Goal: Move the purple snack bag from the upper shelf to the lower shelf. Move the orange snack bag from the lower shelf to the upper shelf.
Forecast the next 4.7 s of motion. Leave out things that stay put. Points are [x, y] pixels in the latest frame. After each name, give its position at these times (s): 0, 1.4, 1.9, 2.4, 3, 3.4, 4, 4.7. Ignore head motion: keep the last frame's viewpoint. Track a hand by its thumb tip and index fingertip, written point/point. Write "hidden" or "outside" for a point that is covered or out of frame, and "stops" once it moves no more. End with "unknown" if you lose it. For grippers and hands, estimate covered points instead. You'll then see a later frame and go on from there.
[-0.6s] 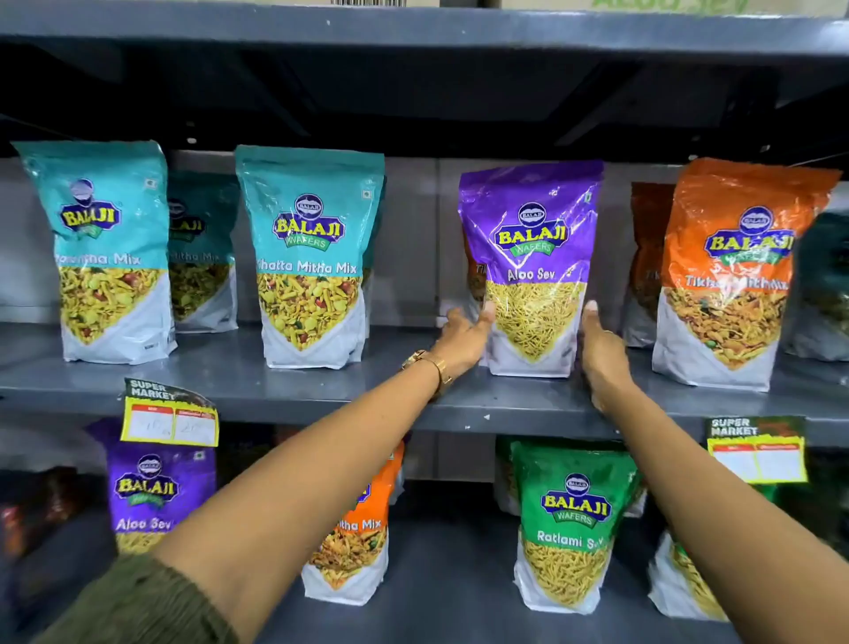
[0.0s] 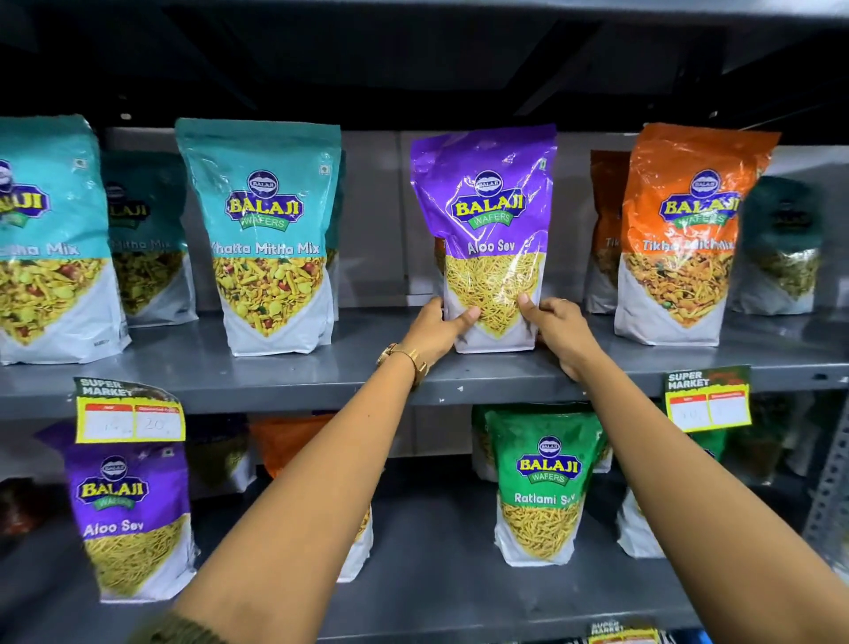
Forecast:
purple Aloo Sev snack bag: [488, 240] [436, 514] [425, 489] stops
orange Tikha Mitha Mix snack bag: [316, 494] [316, 494] [316, 494] [318, 484] [262, 551] [266, 625] [459, 381] [522, 242]
left hand: [487, 306]/[463, 308] [404, 608]/[397, 556] [397, 567]/[390, 541] [325, 547]/[292, 518] [260, 627]/[236, 610] outside [440, 577]/[402, 503] [524, 310]/[492, 305]
right hand: [516, 293]/[529, 323] [447, 591]/[455, 567] [453, 570]/[475, 559] [327, 540]/[356, 535] [299, 623]/[316, 599] outside [535, 555]/[514, 510] [556, 314]/[557, 322]

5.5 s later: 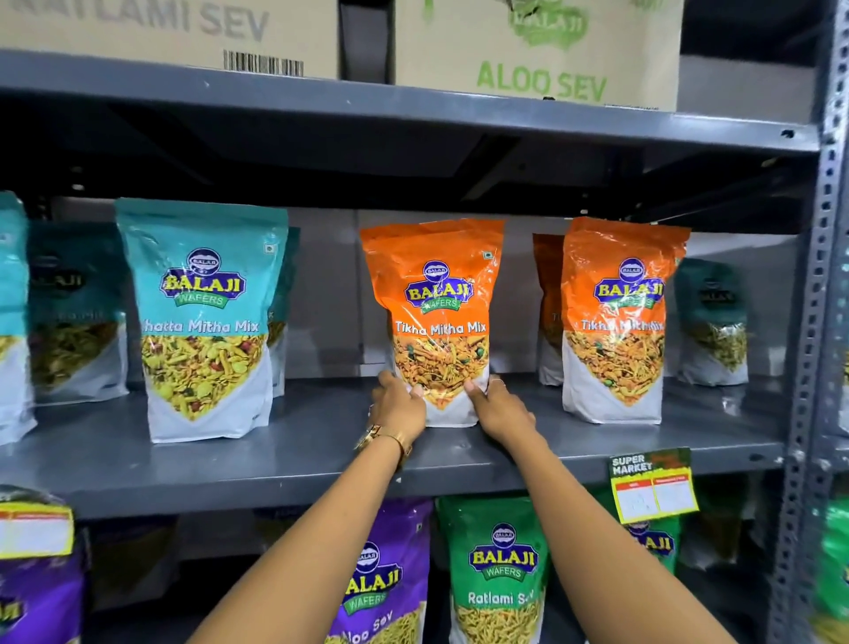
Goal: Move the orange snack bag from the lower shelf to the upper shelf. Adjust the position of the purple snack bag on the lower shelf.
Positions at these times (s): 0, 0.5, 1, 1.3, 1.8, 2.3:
purple Aloo Sev snack bag: [375, 584] [375, 584] [367, 593] [371, 589] [274, 592] [259, 590]
left hand: [414, 389]/[392, 382] [406, 384]/[378, 364] [373, 640]/[313, 607] outside outside outside
right hand: [469, 379]/[486, 387] [481, 410]/[492, 394] outside outside outside outside

